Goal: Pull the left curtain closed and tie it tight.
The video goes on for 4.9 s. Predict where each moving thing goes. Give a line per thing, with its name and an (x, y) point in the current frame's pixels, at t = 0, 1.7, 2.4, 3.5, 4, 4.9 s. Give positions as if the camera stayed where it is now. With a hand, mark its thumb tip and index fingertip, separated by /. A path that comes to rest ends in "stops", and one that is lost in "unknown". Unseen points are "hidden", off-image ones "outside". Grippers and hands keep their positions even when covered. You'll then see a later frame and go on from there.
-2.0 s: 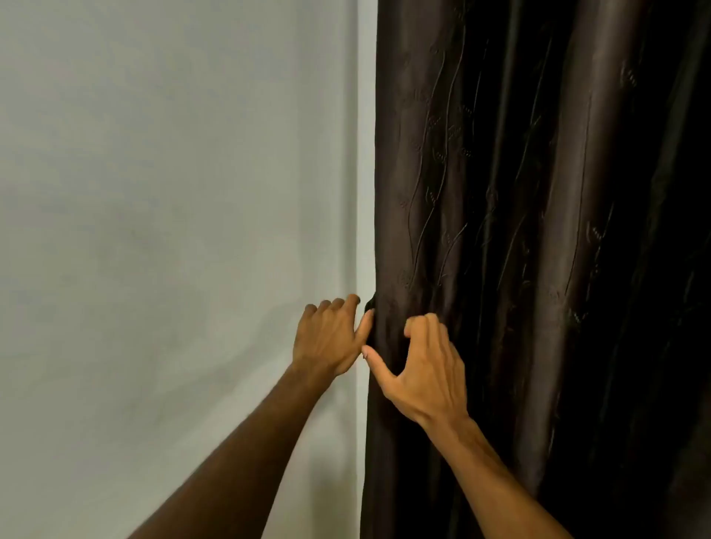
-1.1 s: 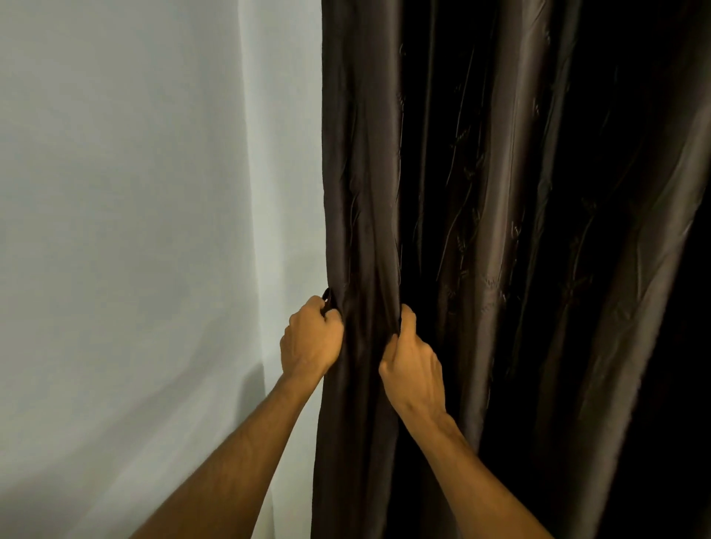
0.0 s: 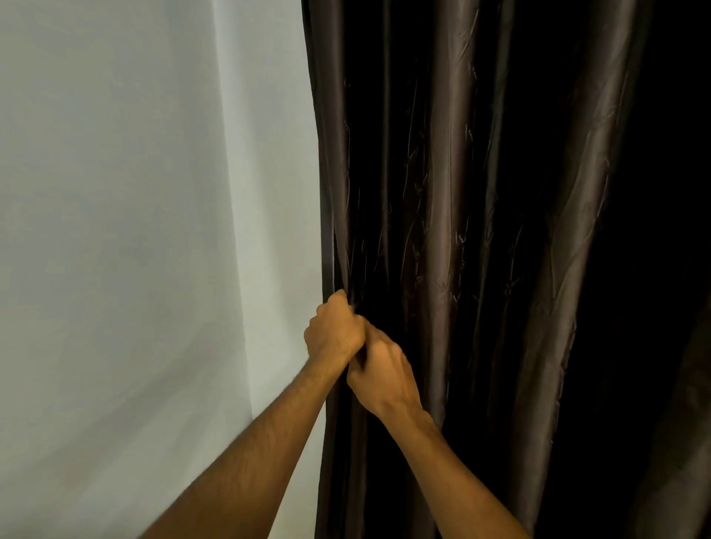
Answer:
dark brown curtain: (439, 278) (470, 273) (499, 296) (520, 279) (530, 283) (524, 278)
left hand: (352, 306)/(350, 306) (408, 305)/(402, 319) (403, 319)/(398, 311) (465, 307)/(450, 319) (452, 312)/(444, 311) (450, 314)/(441, 310)
right hand: (353, 350)/(354, 320) (378, 352)/(386, 320) (519, 357)/(569, 354) (429, 351)/(440, 321) (519, 355)/(530, 339) (560, 350)/(638, 344)

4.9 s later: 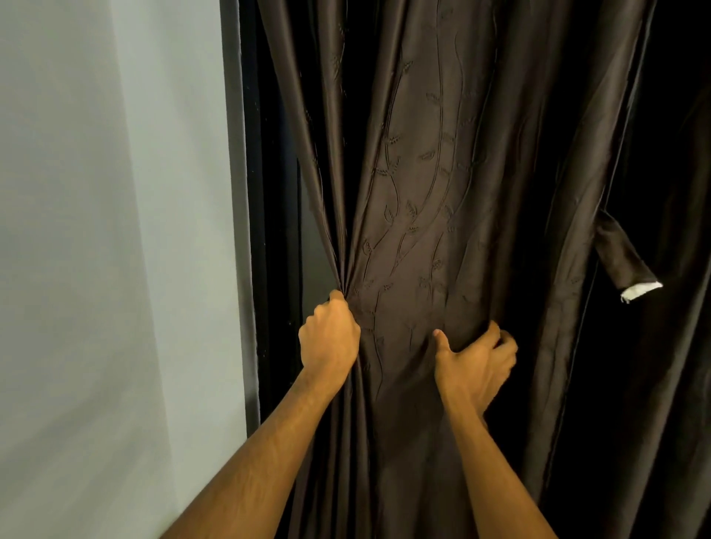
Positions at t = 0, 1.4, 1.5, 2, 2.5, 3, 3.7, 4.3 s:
dark brown curtain: (411, 272) (401, 276) (401, 274) (390, 274) (395, 269) (394, 264) stops
brown fabric curtain tie: hidden hidden hidden hidden (363, 290) (358, 294) (387, 346) (421, 294)
left hand: (347, 305)/(341, 302) (371, 303)/(374, 312) (376, 300)/(377, 309) (378, 305)/(376, 298) (392, 304)/(382, 294) (434, 269)/(384, 292) (429, 272)/(409, 284) (428, 264)/(406, 288)
right hand: (439, 333)/(495, 325) (423, 344)/(411, 344) (401, 343)/(390, 338) (358, 357)/(358, 354) (357, 360)/(412, 307) (371, 345)/(373, 340) (390, 352)/(382, 316) (434, 280)/(424, 296)

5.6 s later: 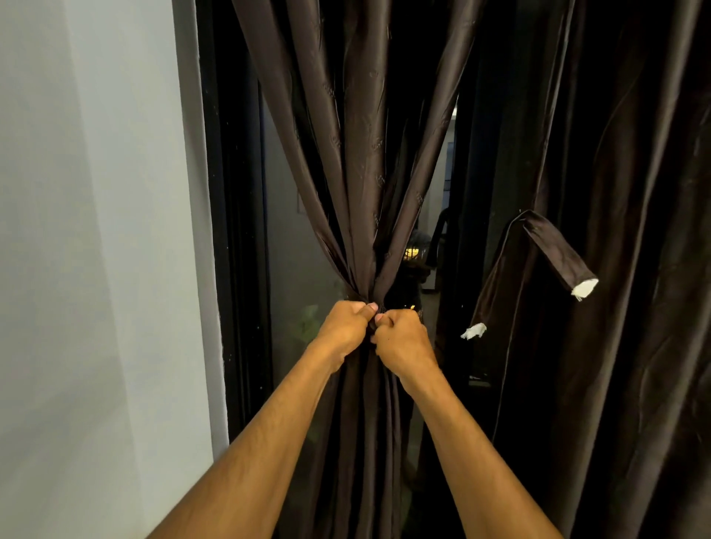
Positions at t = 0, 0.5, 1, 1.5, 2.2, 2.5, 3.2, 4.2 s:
dark brown curtain: (367, 278) (361, 287) (359, 283) (355, 280) (357, 285) (359, 283) (360, 285) (352, 284)
brown fabric curtain tie: (372, 304) (372, 317) (366, 308) (355, 312) (358, 318) (358, 316) (361, 311) (354, 308)
left hand: (374, 302)/(374, 327) (373, 318)/(372, 324) (374, 314)/(371, 321) (363, 327)/(366, 326) (355, 316)/(347, 312) (346, 316)/(359, 314) (348, 308)/(355, 316) (333, 309)/(329, 309)
right hand: (380, 316)/(372, 334) (370, 327)/(369, 349) (384, 314)/(374, 307) (362, 308)/(365, 306) (354, 330)/(359, 321) (354, 326)/(362, 316) (373, 312)/(375, 310) (390, 325)/(386, 319)

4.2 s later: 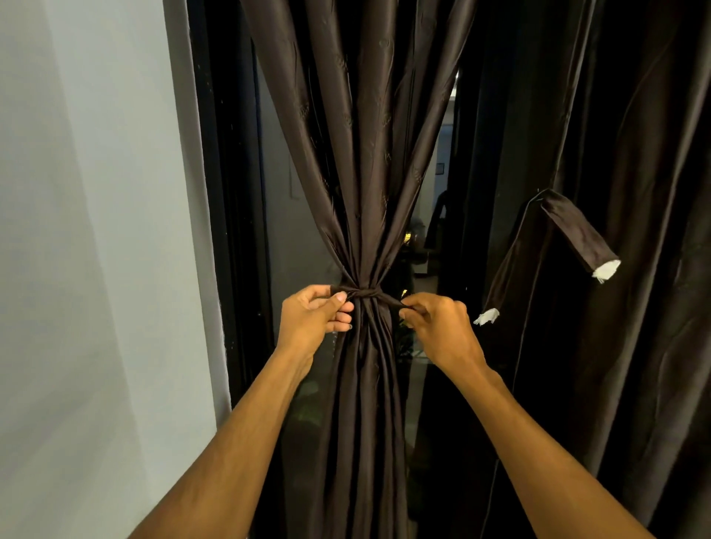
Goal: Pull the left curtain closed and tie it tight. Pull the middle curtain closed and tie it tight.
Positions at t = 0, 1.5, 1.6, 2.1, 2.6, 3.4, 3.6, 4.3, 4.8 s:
dark brown curtain: (628, 289) (628, 289) (628, 289) outside outside outside outside outside outside
brown curtain tie with white ends: (548, 198) (563, 203) (548, 202) (557, 283) (624, 274) hidden hidden hidden hidden
left hand: (344, 295)/(339, 295) (572, 207)/(540, 215) (575, 200)/(523, 204) (555, 211)/(569, 217) (659, 188)/(639, 209) (632, 193)/(639, 216) (672, 195)/(679, 218) (679, 197)/(684, 212) (671, 197)/(667, 215)
right hand: (402, 310)/(397, 304) (623, 289)/(642, 275) (616, 279)/(638, 252) (585, 275)/(614, 210) (578, 258)/(581, 227) outside (669, 267)/(690, 203) (685, 254)/(672, 215) outside

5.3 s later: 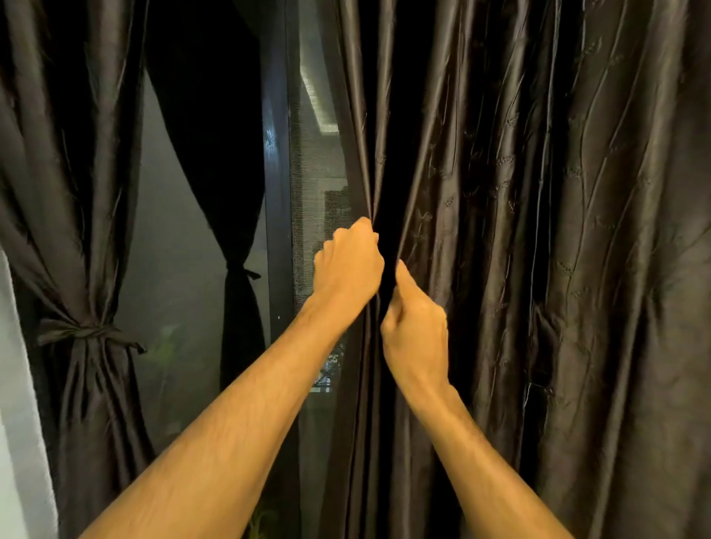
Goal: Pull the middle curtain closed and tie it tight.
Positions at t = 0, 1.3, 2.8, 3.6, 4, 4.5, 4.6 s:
dark brown curtain: (439, 250) (423, 252) (383, 209) (384, 206) (381, 206) (386, 209) (386, 207)
brown curtain tie with white ends: hidden hidden (365, 291) (406, 232) (404, 230) (397, 226) (396, 225)
left hand: (372, 231)/(367, 244) (369, 234)/(366, 246) (431, 194)/(386, 236) (410, 198)/(393, 226) (413, 200)/(389, 228) (394, 186)/(383, 252) (379, 205)/(385, 245)
right hand: (396, 294)/(398, 252) (479, 285)/(493, 263) (369, 310)/(370, 256) (406, 262)/(413, 272) (424, 245)/(421, 267) (395, 224)/(378, 242) (391, 235)/(376, 246)

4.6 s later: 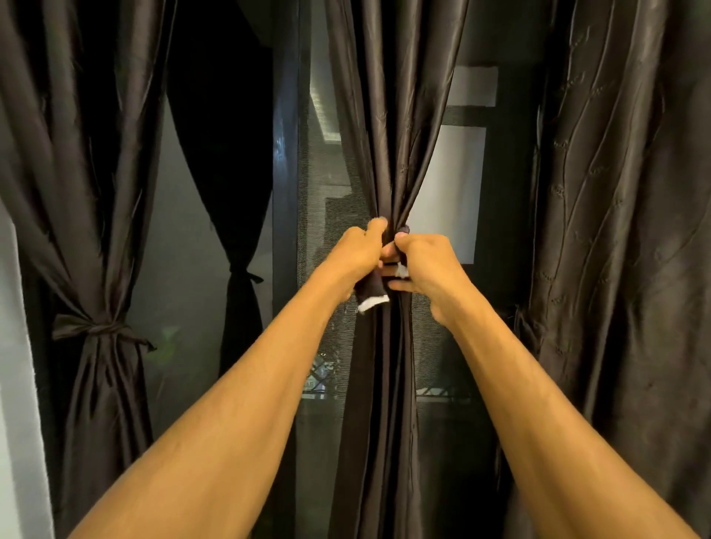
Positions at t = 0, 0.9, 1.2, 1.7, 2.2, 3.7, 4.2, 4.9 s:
left hand: (383, 215)/(389, 252) (403, 240)/(417, 249) (397, 242)/(413, 247) (394, 244)/(399, 247) (389, 252)/(397, 252) (373, 247)/(399, 255) (373, 231)/(372, 233) (373, 241)/(360, 240)
right hand: (394, 243)/(380, 253) (406, 263)/(393, 278) (391, 259)/(399, 292) (409, 241)/(406, 239) (401, 237)/(393, 231) (400, 254)/(408, 271) (426, 238)/(441, 261) (433, 260)/(439, 274)

